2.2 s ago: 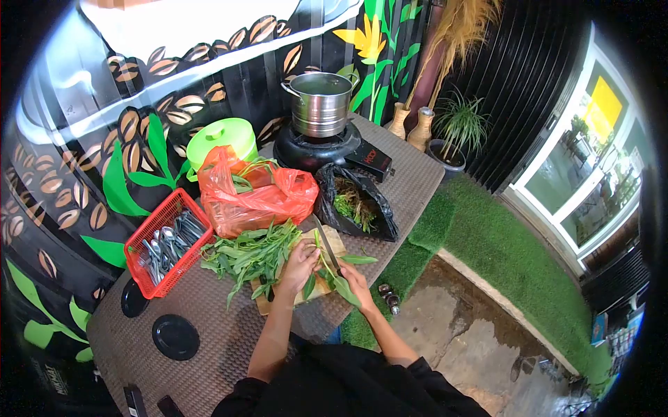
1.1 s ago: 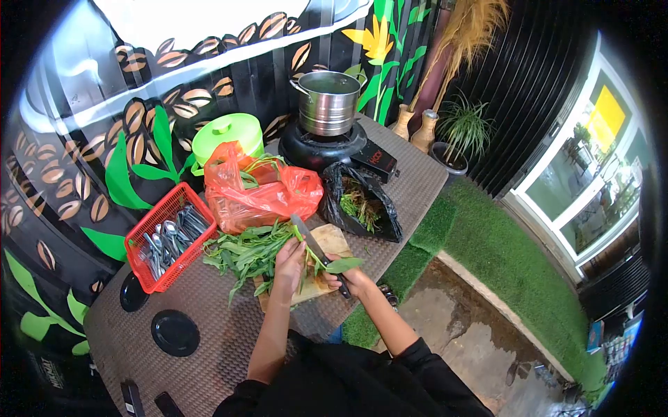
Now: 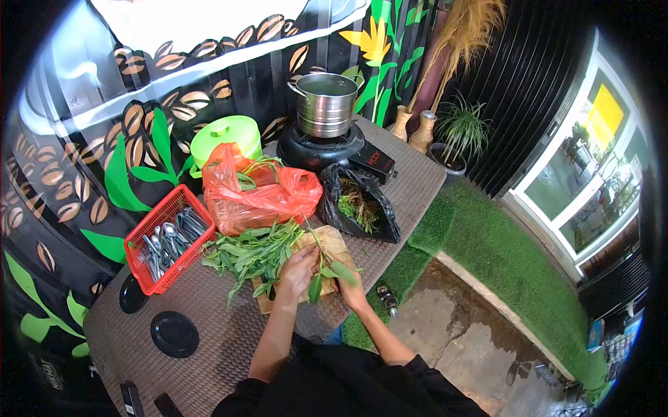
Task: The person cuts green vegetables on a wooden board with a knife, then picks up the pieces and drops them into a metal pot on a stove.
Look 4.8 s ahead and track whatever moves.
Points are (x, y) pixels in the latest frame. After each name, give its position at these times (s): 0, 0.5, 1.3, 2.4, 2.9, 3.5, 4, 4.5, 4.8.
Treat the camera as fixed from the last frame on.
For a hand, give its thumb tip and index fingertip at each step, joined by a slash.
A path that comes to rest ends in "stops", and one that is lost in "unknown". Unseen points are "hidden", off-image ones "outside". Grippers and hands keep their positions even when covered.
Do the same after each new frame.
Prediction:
black-handled kitchen knife: (325, 255) (320, 250) (362, 235) (322, 253) (319, 248) (337, 247) (322, 249) (318, 248) (314, 255)
green vegetable stalk: (323, 265) (322, 266) (310, 249) (324, 252) (325, 260) (298, 246) (318, 249) (314, 248) (283, 238)
left hand: (316, 247)/(319, 243) (314, 249)/(316, 244) (303, 240)/(303, 236) (315, 244)/(315, 242) (307, 246)/(307, 245) (288, 241)/(288, 233) (308, 241)/(311, 233) (307, 244)/(306, 240) (289, 237)/(286, 230)
right hand: (333, 267)/(328, 253) (328, 267)/(331, 250) (369, 249)/(361, 248) (336, 264)/(329, 252) (329, 260)/(331, 255) (348, 249)/(333, 253) (337, 257)/(328, 250) (328, 256)/(324, 247) (326, 254)/(316, 267)

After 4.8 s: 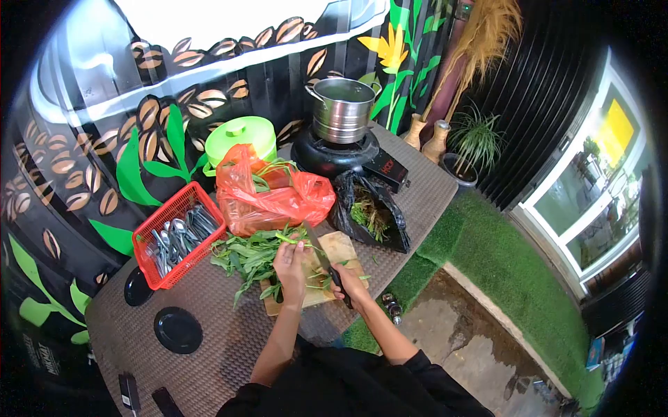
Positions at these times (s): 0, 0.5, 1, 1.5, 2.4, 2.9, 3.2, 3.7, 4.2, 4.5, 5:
black-handled kitchen knife: (325, 261) (332, 252) (332, 267) (332, 273) (336, 266) (336, 264) (335, 264) (333, 262) (333, 263) (345, 258) (344, 262)
green vegetable stalk: (295, 243) (310, 246) (315, 267) (309, 273) (319, 267) (323, 267) (324, 267) (323, 265) (323, 264) (328, 261) (333, 264)
left hand: (301, 242)/(298, 234) (315, 245)/(315, 240) (315, 265)/(315, 261) (307, 267)/(304, 258) (314, 259)/(313, 252) (325, 265)/(325, 257) (326, 267)/(327, 258) (322, 265)/(326, 258) (323, 267)/(327, 259) (319, 260)/(317, 250) (324, 261)/(324, 255)
right hand: (336, 260)/(325, 272) (344, 266)/(335, 257) (335, 269)/(330, 270) (342, 271)/(332, 280) (347, 280)/(340, 269) (349, 279)/(340, 267) (348, 279)/(339, 266) (346, 278)/(338, 264) (344, 279)/(338, 264) (355, 276)/(348, 262) (356, 280)/(348, 262)

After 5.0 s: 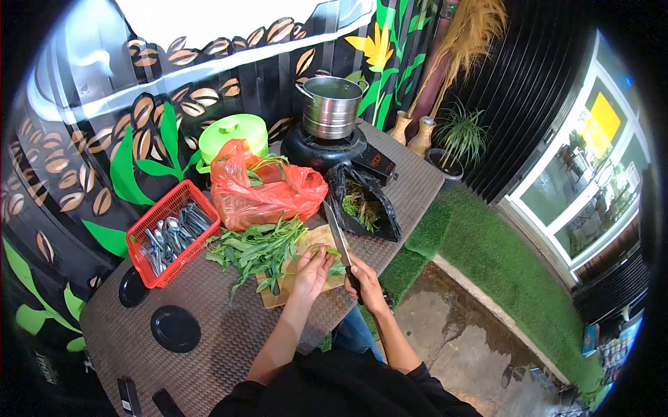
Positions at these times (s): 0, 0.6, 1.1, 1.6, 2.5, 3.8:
green vegetable stalk: (329, 251) (329, 253) (335, 256) (337, 257) (341, 265) (341, 269)
left hand: (320, 248)/(321, 243) (324, 250)/(324, 244) (329, 251)/(331, 248) (326, 252)/(331, 250) (327, 254)/(333, 249) (331, 258)/(334, 252)

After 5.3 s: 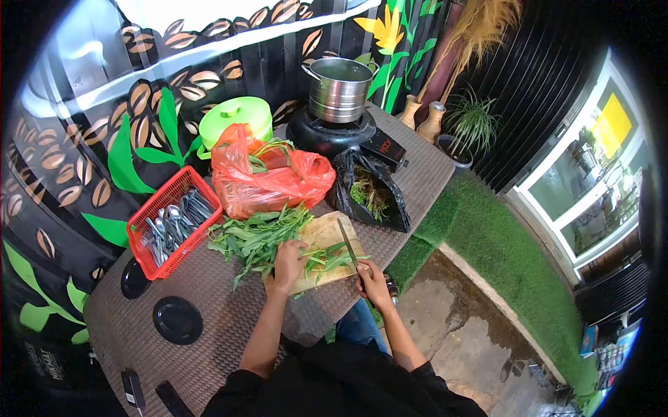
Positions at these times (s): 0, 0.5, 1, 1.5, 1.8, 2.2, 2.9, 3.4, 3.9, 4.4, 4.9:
black-handled kitchen knife: (352, 253) (350, 272) (337, 269) (325, 278) (313, 282) (350, 255) (349, 264) (348, 256) (344, 253) stops
green vegetable stalk: (312, 254) (316, 255) (313, 249) (310, 244) (308, 239) (308, 245) (329, 256) (337, 255) stops
small bunch of cut green leaves: (331, 260) (333, 263) (311, 256) (297, 255) hidden hidden hidden hidden hidden hidden hidden
left hand: (302, 254)/(303, 241) (311, 255)/(313, 248) (284, 243)/(284, 238) (282, 237)/(283, 231) (286, 232)/(287, 224) (307, 247)/(306, 238) (327, 261)/(329, 251) (337, 256)/(337, 251) stops
right hand: (359, 265)/(358, 259) (353, 288)/(359, 281) (337, 280)/(343, 271) (329, 289)/(333, 280) (326, 292)/(329, 282) (353, 267)/(359, 260) (354, 281)/(360, 273) (352, 270)/(360, 270) (345, 269)/(354, 268) (342, 270)/(350, 273) (342, 265)/(350, 263)

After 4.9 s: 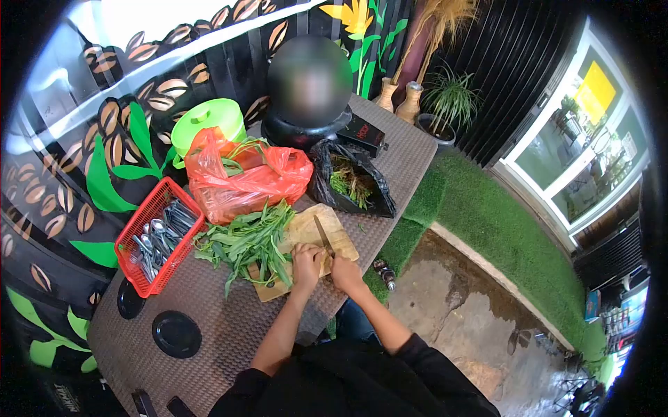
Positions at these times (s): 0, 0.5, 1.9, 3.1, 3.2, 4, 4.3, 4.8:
black-handled kitchen knife: (328, 244) (324, 247) (320, 241) (313, 242) (314, 241) (309, 251) (309, 252) (319, 243)
left hand: (321, 251)/(322, 248) (319, 251)/(319, 247) (312, 251)/(313, 247) (310, 252)/(309, 250) (309, 253)/(308, 250) (306, 253)/(306, 251) (306, 253)/(306, 252) (317, 253)/(315, 251)
right hand: (330, 258)/(338, 255) (327, 261)/(336, 263) (325, 259)/(332, 257) (318, 260)/(327, 259) (319, 256)/(327, 253) (315, 268)/(323, 267) (315, 267)/(320, 264) (325, 259)/(334, 256)

